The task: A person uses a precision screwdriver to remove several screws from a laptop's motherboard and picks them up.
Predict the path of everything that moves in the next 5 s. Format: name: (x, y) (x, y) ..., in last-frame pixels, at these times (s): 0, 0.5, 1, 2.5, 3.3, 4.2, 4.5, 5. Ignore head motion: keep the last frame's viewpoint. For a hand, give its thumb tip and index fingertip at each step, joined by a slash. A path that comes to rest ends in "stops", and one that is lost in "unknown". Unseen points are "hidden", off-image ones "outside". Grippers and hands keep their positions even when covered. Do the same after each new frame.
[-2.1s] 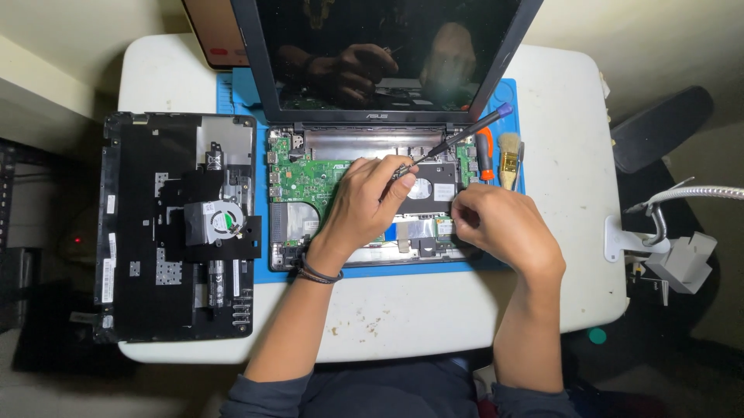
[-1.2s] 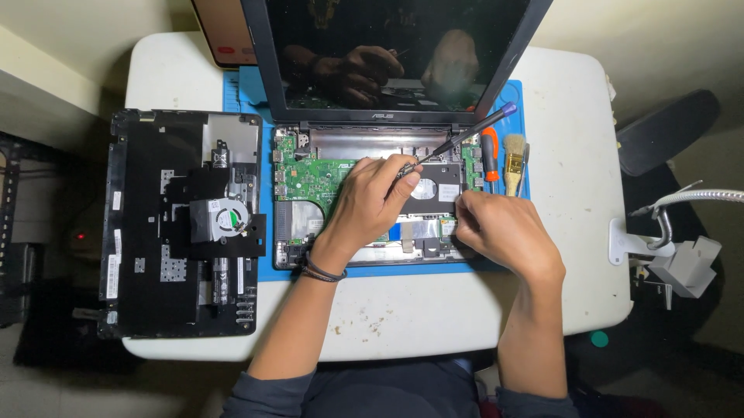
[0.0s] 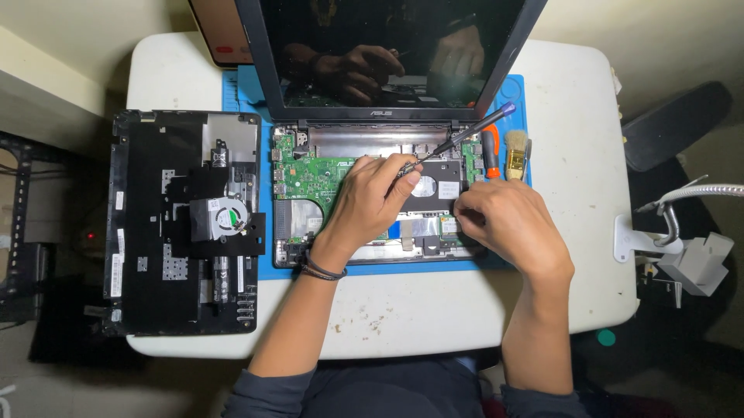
black precision screwdriver with blue cap: (459, 138) (459, 139) (459, 139) (458, 139) (458, 139) (458, 139) (455, 132) (466, 153)
right hand: (464, 215)/(467, 220) (475, 217)/(475, 216) (471, 215)/(475, 212) (463, 213)/(463, 207) (489, 194)/(480, 183) (473, 186)/(468, 188) (440, 187)/(434, 183) (457, 175)/(460, 149)

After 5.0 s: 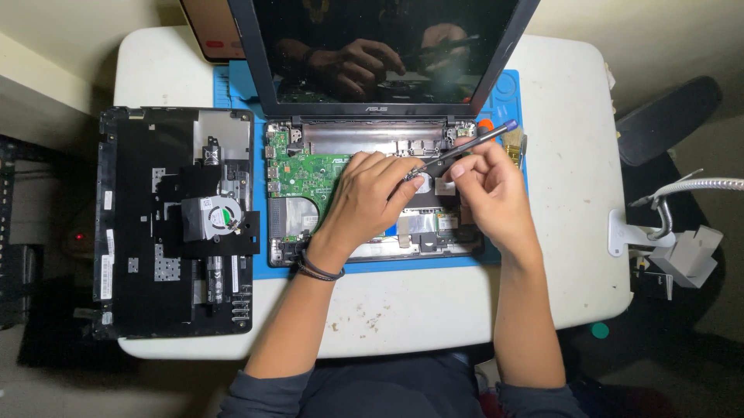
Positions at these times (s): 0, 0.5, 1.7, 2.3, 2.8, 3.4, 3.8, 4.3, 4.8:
black precision screwdriver with blue cap: (463, 149) (567, 161) (542, 114) (538, 113) (535, 114) (535, 120) stops
left hand: (422, 178)/(422, 166) (418, 183)/(424, 163) (398, 167)/(399, 157) stops
right hand: (454, 170)/(457, 144) (592, 158)/(592, 154) (571, 98)/(581, 96) (552, 91)/(564, 103) (552, 115)/(551, 111) (536, 118)/(551, 113) (548, 126)/(536, 112) (531, 111)/(551, 114) (550, 103)/(560, 115)

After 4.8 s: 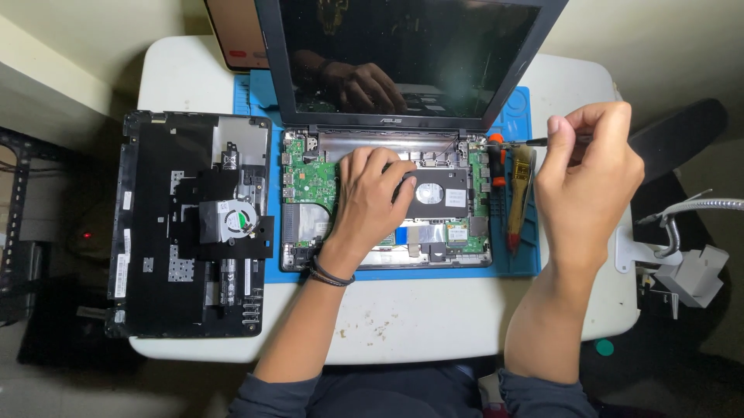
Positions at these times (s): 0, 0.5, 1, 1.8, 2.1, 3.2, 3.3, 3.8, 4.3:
black precision screwdriver with blue cap: (550, 140) (549, 141) (551, 142) (558, 157) (547, 157) (500, 166) (503, 165) (600, 162) (554, 157)
left hand: (411, 179)/(412, 171) (410, 178)/(412, 171) (411, 177)/(413, 171) (423, 174)/(423, 169) (415, 165)/(415, 161) (432, 179)/(431, 178) (430, 178)/(432, 180) (437, 191)/(447, 174) (428, 193)/(439, 177)
right hand: (563, 120)/(573, 132) (570, 149)/(573, 133) (568, 134)/(584, 132) (582, 129)/(611, 147) (572, 128)/(600, 144) (512, 139)/(532, 151) (513, 139)/(536, 147) (651, 134)/(656, 149) (587, 129)/(594, 140)

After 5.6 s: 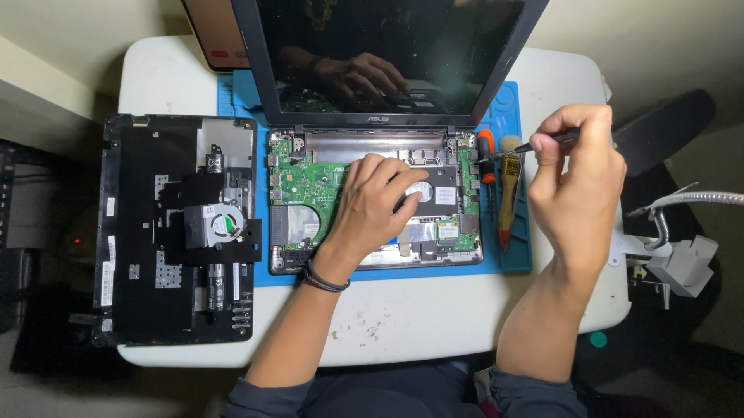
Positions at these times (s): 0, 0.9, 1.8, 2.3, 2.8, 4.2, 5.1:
right hand: (550, 136)/(556, 134) (552, 153)/(553, 148) (554, 156)/(573, 147) (556, 136)/(587, 138) (561, 127)/(579, 140) (568, 142)/(584, 139) (564, 136)/(582, 138)

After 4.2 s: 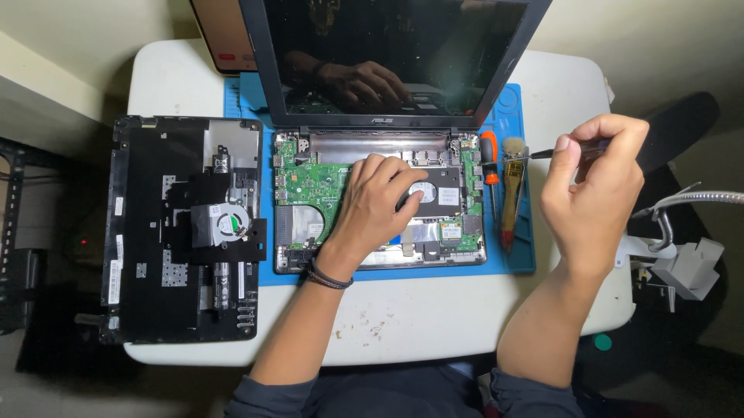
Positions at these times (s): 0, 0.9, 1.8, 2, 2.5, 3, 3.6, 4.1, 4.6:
black precision screwdriver with blue cap: (549, 153) (548, 152) (577, 160) (556, 162) (530, 159) (503, 169) (589, 167) (556, 163) (553, 167)
left hand: (417, 192)/(423, 178) (417, 192)/(422, 178) (419, 190)/(426, 171) (417, 181)/(422, 158) (413, 169)/(416, 166) (436, 189)/(440, 182) (430, 196)/(434, 186) stops
right hand: (572, 142)/(588, 139) (568, 135)/(585, 138) (621, 137)/(651, 148) (583, 137)/(616, 144) (552, 135)/(583, 138) (512, 150)/(539, 137) (626, 137)/(641, 133) (576, 133)/(591, 128) (570, 138)/(585, 135)

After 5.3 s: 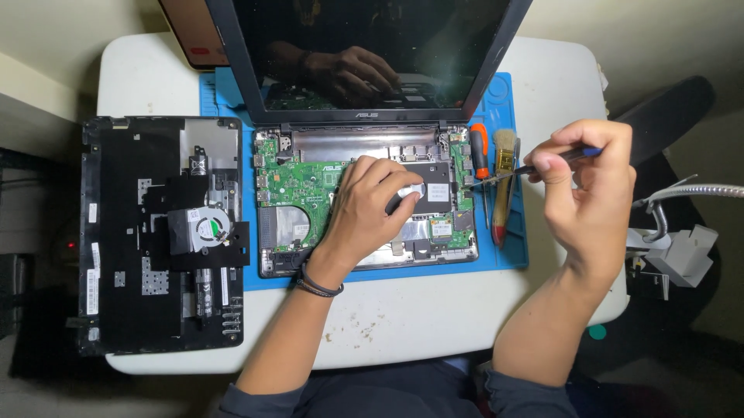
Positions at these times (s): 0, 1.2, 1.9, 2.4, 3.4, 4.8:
black precision screwdriver with blue cap: (535, 168) (534, 167) (533, 179) (533, 178) (534, 170) (593, 160)
left hand: (414, 193)/(419, 184) (413, 195)/(417, 183) (412, 194)/(416, 184) (412, 193)/(414, 182) (410, 194)/(413, 180) (412, 187)/(414, 163)
right hand: (545, 148)/(567, 143) (542, 157)/(553, 150) (548, 176)/(547, 166) (558, 171)/(555, 157) (555, 153)/(571, 152) (627, 144)/(667, 155)

